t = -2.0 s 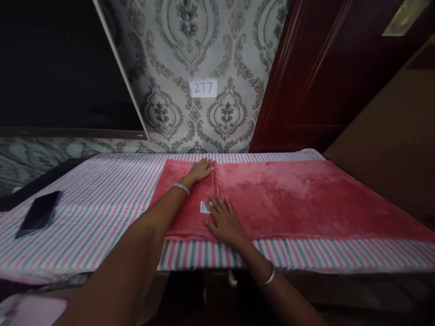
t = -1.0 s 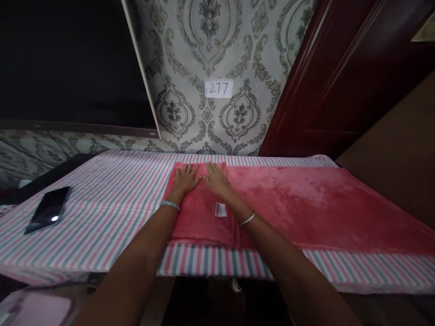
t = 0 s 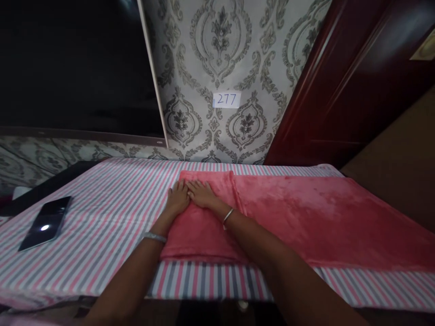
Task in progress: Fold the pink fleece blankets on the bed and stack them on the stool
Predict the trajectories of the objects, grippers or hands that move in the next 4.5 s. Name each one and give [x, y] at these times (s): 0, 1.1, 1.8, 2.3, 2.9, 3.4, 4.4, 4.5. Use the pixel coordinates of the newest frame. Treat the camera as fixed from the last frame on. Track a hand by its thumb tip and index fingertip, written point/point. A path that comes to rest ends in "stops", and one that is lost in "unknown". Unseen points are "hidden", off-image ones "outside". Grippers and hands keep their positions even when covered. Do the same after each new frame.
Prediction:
left hand: [188, 194]/[188, 184] [190, 193]/[186, 183] [186, 196]/[187, 186] [195, 215]/[193, 200] [198, 217]/[195, 200] [198, 233]/[201, 215] [177, 218]/[172, 204] [173, 210]/[165, 201]
right hand: [189, 192]/[187, 183] [188, 185]/[187, 177] [188, 211]/[187, 197] [204, 216]/[208, 200] [208, 225]/[211, 207] [207, 261]/[204, 236] [201, 249]/[195, 225] [205, 247]/[195, 227]

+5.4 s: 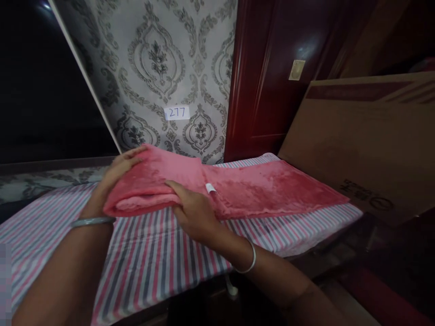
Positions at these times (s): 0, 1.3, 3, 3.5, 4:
pink fleece blanket with white tag: [228, 187] [228, 207] [199, 202] stops
left hand: [144, 153]/[141, 146] [155, 207]/[151, 198] unknown
right hand: [176, 205]/[163, 181] [157, 266]/[156, 243] [326, 194]/[325, 193] [330, 193]/[327, 193] [304, 191]/[306, 185]

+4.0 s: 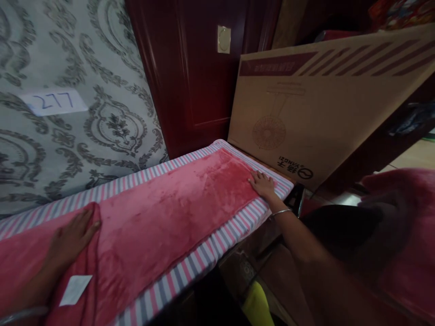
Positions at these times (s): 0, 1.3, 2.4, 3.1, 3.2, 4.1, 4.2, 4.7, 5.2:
pink fleece blanket with white tag: [139, 226] [126, 251] [119, 260] [113, 260] [113, 262] [105, 264] [105, 264] [98, 271] [100, 268]
left hand: [94, 222]/[92, 209] [107, 212]/[110, 206] [142, 204]/[134, 192] [138, 203]/[128, 192] [138, 204]/[129, 193] unknown
right hand: [249, 179]/[250, 172] [217, 166]/[217, 168] [168, 271]/[145, 263] [167, 275]/[142, 264] [162, 284]/[140, 272] [198, 224]/[194, 212] [198, 223]/[194, 212] [216, 225]/[211, 220] [204, 231]/[200, 219]

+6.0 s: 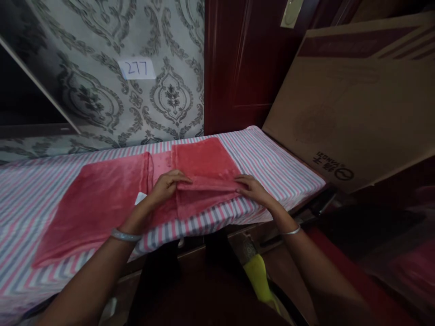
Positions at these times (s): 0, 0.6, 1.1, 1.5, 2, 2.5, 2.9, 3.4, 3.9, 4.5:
left hand: [176, 184]/[191, 183] [183, 189]/[190, 186] [182, 180]/[189, 171] [187, 168]/[189, 161] [170, 222]/[186, 205] [177, 193]/[176, 200] [178, 190]/[179, 195] [177, 191]/[178, 191] [180, 199]/[187, 194] [178, 205]/[185, 197]
right hand: [235, 190]/[231, 182] [240, 186]/[237, 184] [230, 184]/[224, 176] [207, 185]/[203, 173] [226, 185]/[219, 175] [238, 194]/[232, 186] [239, 185]/[235, 181] [208, 201]/[202, 191] [208, 195]/[202, 189] [207, 178]/[201, 176]

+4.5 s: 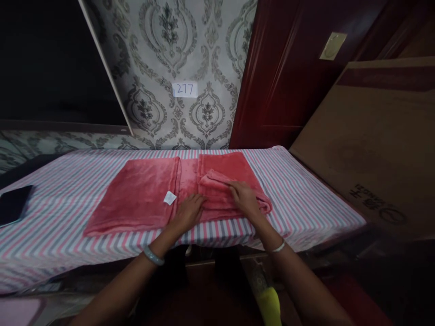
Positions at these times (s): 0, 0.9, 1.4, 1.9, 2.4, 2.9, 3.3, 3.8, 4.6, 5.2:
left hand: [199, 208]/[207, 202] [201, 208]/[207, 206] [203, 206]/[207, 198] [203, 203]/[208, 194] [201, 204]/[207, 199] [199, 204]/[207, 200] [196, 211]/[206, 204] [199, 215]/[206, 208] [200, 156]/[196, 156] [197, 157]/[191, 152]
right hand: [230, 188]/[224, 185] [213, 202]/[210, 203] [224, 202]/[218, 195] [257, 201]/[254, 197] [259, 205]/[254, 203] [257, 207]/[249, 200] [241, 205]/[238, 195] [215, 204]/[209, 196] [200, 199]/[198, 197] [204, 181]/[199, 175]

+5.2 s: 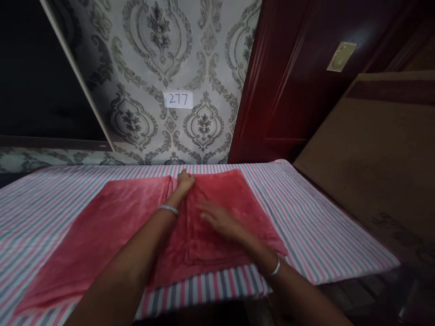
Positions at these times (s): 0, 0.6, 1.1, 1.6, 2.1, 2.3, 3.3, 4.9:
pink fleece blanket with white tag: [171, 226] [174, 227] [174, 227] [174, 227] [174, 227] [174, 227] [178, 225] [181, 224]
left hand: [193, 176]/[186, 170] [209, 188]/[199, 178] [212, 194]/[204, 181] [218, 242]/[212, 219] [177, 248]/[181, 235] [154, 251]/[148, 247] [150, 260]/[155, 240] [84, 252]/[90, 238]
right hand: [201, 212]/[194, 202] [228, 185]/[228, 179] [234, 189]/[233, 180] [236, 220]/[237, 205] [237, 220]/[237, 206] [220, 221]/[219, 207] [172, 216]/[168, 215] [153, 230]/[159, 210]

